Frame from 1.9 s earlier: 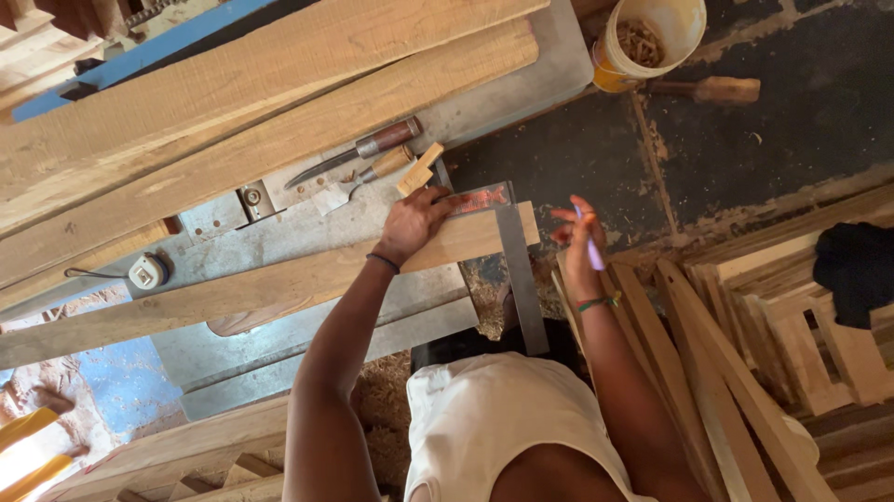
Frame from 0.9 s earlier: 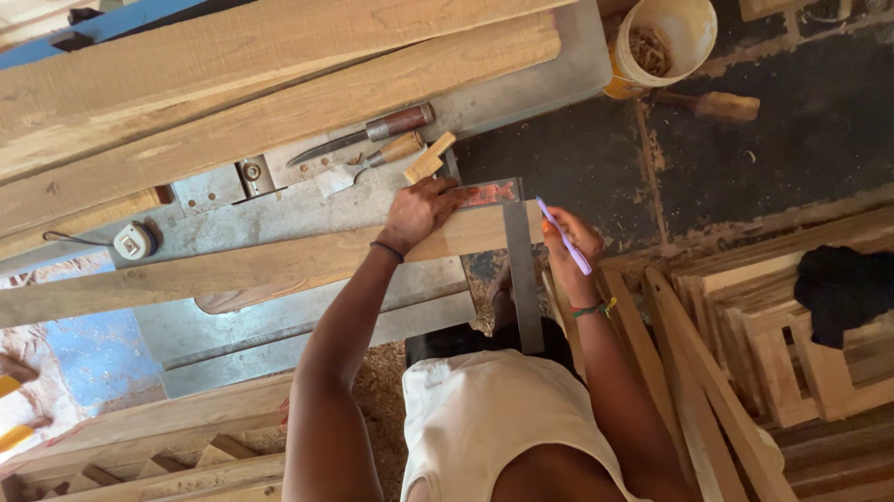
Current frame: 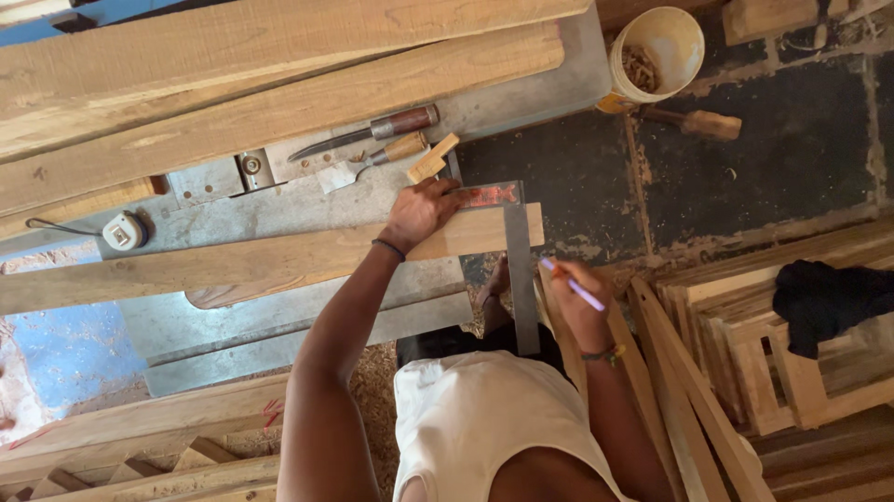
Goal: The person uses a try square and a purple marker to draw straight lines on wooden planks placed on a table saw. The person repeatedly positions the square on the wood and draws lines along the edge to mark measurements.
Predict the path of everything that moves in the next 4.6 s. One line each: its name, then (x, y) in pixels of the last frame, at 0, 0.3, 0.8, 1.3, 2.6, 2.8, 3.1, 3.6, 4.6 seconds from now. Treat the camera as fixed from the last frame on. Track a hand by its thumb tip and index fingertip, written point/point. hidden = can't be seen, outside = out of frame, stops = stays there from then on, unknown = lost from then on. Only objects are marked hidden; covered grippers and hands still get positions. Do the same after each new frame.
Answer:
metal try square with red handle: (518, 240) (517, 241) (517, 240) (519, 244) (493, 247) (500, 245) stops
purple marker pen: (573, 284) (569, 246) (566, 262) (579, 283) (514, 315) (520, 314) (523, 313) (527, 302) (587, 288)
left hand: (460, 204)/(471, 195) (460, 203)/(471, 193) (461, 203)/(473, 192) (460, 205)/(475, 195) (444, 221)/(450, 196) (452, 219)/(458, 196) (449, 214)/(460, 195) (446, 208)/(462, 191) (448, 206)/(459, 196)
right hand: (558, 270)/(555, 261) (556, 234)/(558, 221) (550, 248)/(547, 241) (564, 270)/(568, 257) (504, 290)/(507, 285) (509, 289)/(513, 286) (511, 289)/(514, 286) (514, 287)/(515, 286) (595, 282)/(586, 256)

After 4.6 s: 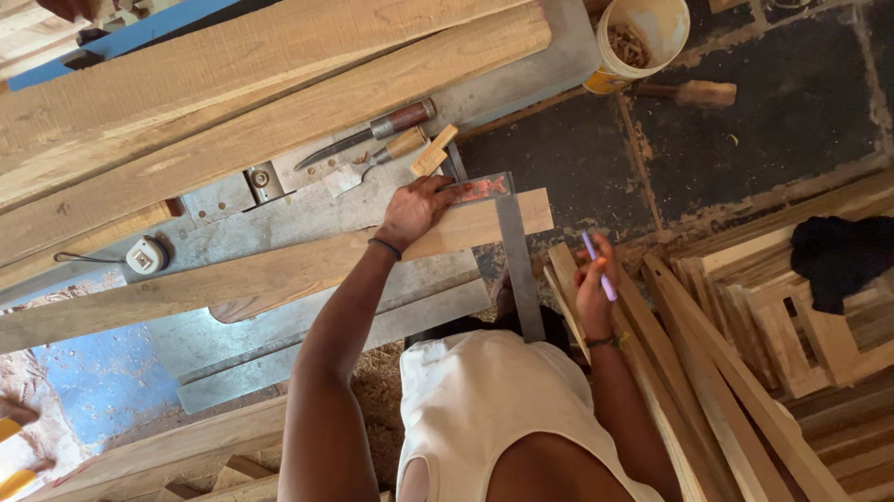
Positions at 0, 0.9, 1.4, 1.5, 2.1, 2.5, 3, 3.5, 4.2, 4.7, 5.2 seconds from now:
metal try square with red handle: (513, 231) (511, 231) (510, 227) (510, 226) (511, 231) (513, 232) (514, 233) (485, 237) (457, 240) stops
purple marker pen: (598, 266) (555, 221) (564, 269) (565, 284) (549, 217) (572, 275) (562, 305) (522, 322) (525, 306) (525, 284) (507, 238)
left hand: (453, 201)/(463, 189) (450, 200)/(465, 186) (448, 200)/(463, 187) (448, 197)/(466, 183) (450, 197)/(464, 186) (452, 198)/(466, 187) (450, 201)/(464, 189) (424, 199)/(439, 188) (397, 202)/(411, 191) stops
right hand: (604, 259)/(593, 236) (541, 210)/(540, 202) (546, 264)/(545, 264) (538, 276)/(537, 277) (533, 206)/(537, 200) (551, 269)/(551, 271) (540, 288)/(532, 294) (500, 303)/(504, 304) (517, 293)/(526, 271) (521, 272)/(513, 254) (492, 223)/(495, 213)

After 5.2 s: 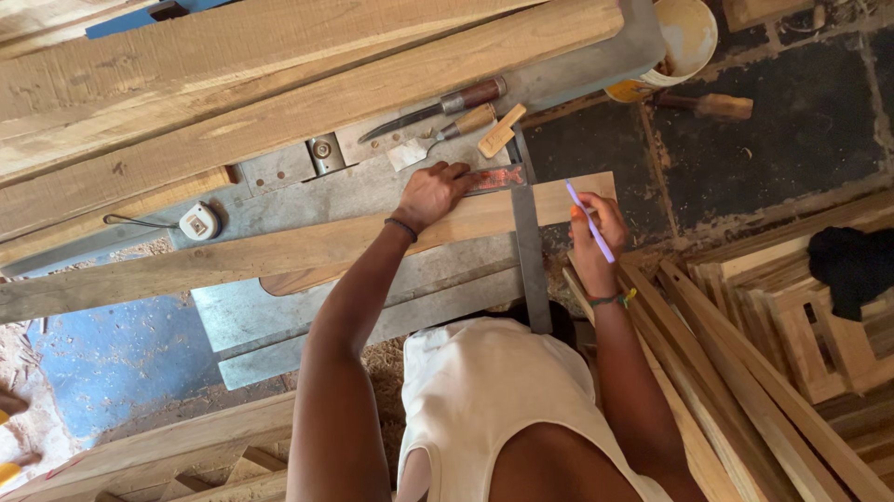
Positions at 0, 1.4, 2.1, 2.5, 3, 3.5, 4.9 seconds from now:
metal try square with red handle: (527, 223) (528, 223) (526, 224) (527, 223) (525, 225) (536, 236) (836, 97)
purple marker pen: (590, 223) (567, 232) (580, 214) (565, 247) (585, 304) (563, 329) (801, 213)
long narrow wooden plank: (286, 252) (286, 252) (286, 252) (286, 252) (286, 252) (286, 252) (355, 246)
left hand: (466, 184)/(480, 175) (469, 186)/(479, 178) (467, 187)/(477, 179) (466, 187)/(478, 179) (473, 190)/(473, 179) (491, 213)/(478, 180) (546, 217)/(514, 170)
right hand: (576, 208)/(577, 199) (552, 220)/(552, 210) (568, 202)/(573, 193) (553, 236)/(555, 228) (576, 285)/(579, 273) (555, 301)/(557, 308) (810, 178)/(786, 185)

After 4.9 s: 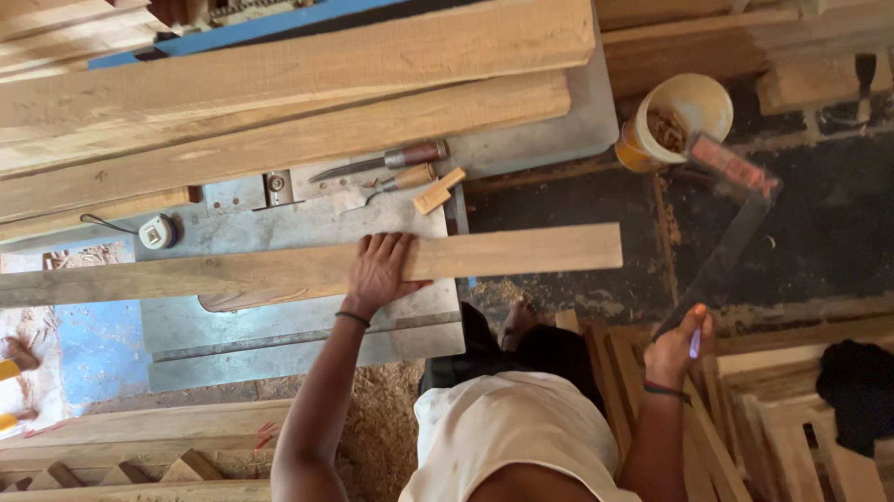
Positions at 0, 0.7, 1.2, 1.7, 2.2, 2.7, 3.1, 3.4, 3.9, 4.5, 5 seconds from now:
metal try square with red handle: (740, 230) (374, 251) (183, 459) outside outside outside outside outside outside outside (299, 477)
purple marker pen: (696, 340) (436, 357) (317, 369) (284, 389) (323, 347) (313, 386) (305, 382) (286, 387) (286, 381) (270, 384) (379, 341)
long narrow wooden plank: (258, 272) (364, 272) stops
left hand: (431, 285)/(408, 234) (284, 327)/(308, 264) (194, 444)/(218, 438) outside outside outside outside outside (317, 501)/(335, 499) (311, 497)/(327, 497) (305, 466)/(321, 469)
right hand: (705, 305)/(689, 307) (415, 332)/(423, 339) (297, 375)/(307, 347) (260, 403)/(277, 375) (302, 366)/(316, 366) (294, 398)/(295, 392) (287, 394)/(289, 388) (267, 400)/(269, 396) (267, 390)/(267, 386) (250, 394)/(251, 389) (362, 352)/(365, 348)

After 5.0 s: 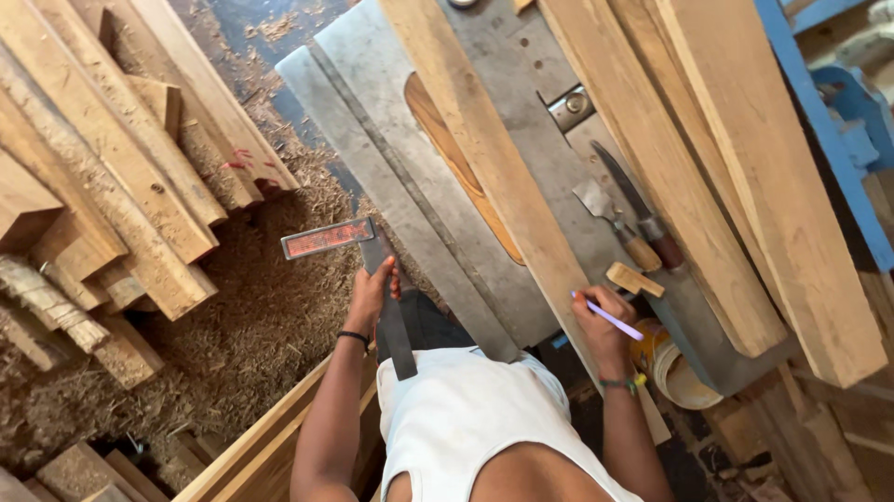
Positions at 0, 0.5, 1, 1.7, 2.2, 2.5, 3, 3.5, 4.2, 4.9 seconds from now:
metal try square with red handle: (376, 257) (414, 233) (502, 229) (515, 155) outside (467, 165) (473, 118) (555, 141) (620, 125) (514, 16)
purple marker pen: (606, 315) (715, 342) (624, 291) (539, 184) (462, 95) (461, 202) (461, 148) (459, 158) (524, 159) (444, 112)
long narrow wooden plank: (482, 141) (482, 141) (482, 141) (482, 141) (482, 141) (578, 105) (568, 129) (541, 144) (574, 120) (574, 120)
left hand: (391, 259)/(395, 274) (433, 242)/(432, 261) (487, 252)/(469, 245) (470, 166)/(474, 126) outside outside outside outside (555, 112)/(584, 106) outside
right hand: (578, 296)/(583, 296) (710, 312)/(707, 298) (634, 250)/(646, 237) (505, 158)/(542, 130) (454, 44)/(458, 77) (513, 164)/(482, 164) (517, 124)/(490, 125) (515, 137)/(481, 138) (574, 120)/(556, 125) (471, 72)/(486, 92)

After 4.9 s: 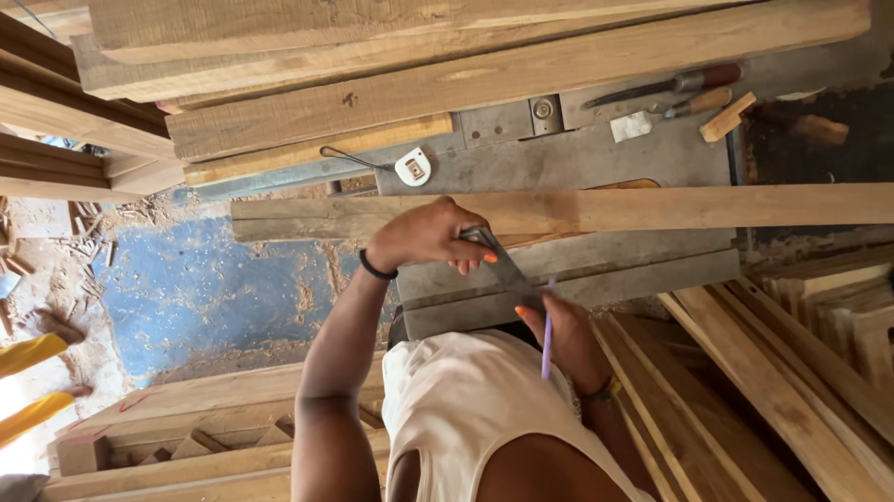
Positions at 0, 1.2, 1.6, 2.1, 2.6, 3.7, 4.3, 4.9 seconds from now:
metal try square with red handle: (508, 272) (522, 226) (509, 223) (515, 220) stops
purple marker pen: (548, 339) (627, 309) (610, 277) (576, 223) (576, 223) (583, 229) (588, 237) (560, 228)
left hand: (487, 254)/(482, 251) (491, 169)/(482, 166) (474, 169)/(472, 164) (474, 169)/(476, 158) (476, 175)/(481, 161) stops
right hand: (522, 305)/(535, 294) (635, 273)/(640, 262) (608, 242)/(616, 233) (554, 206)/(593, 179) (554, 206)/(589, 179) (565, 207)/(598, 182) (578, 210)/(558, 211) (541, 211)/(546, 199)

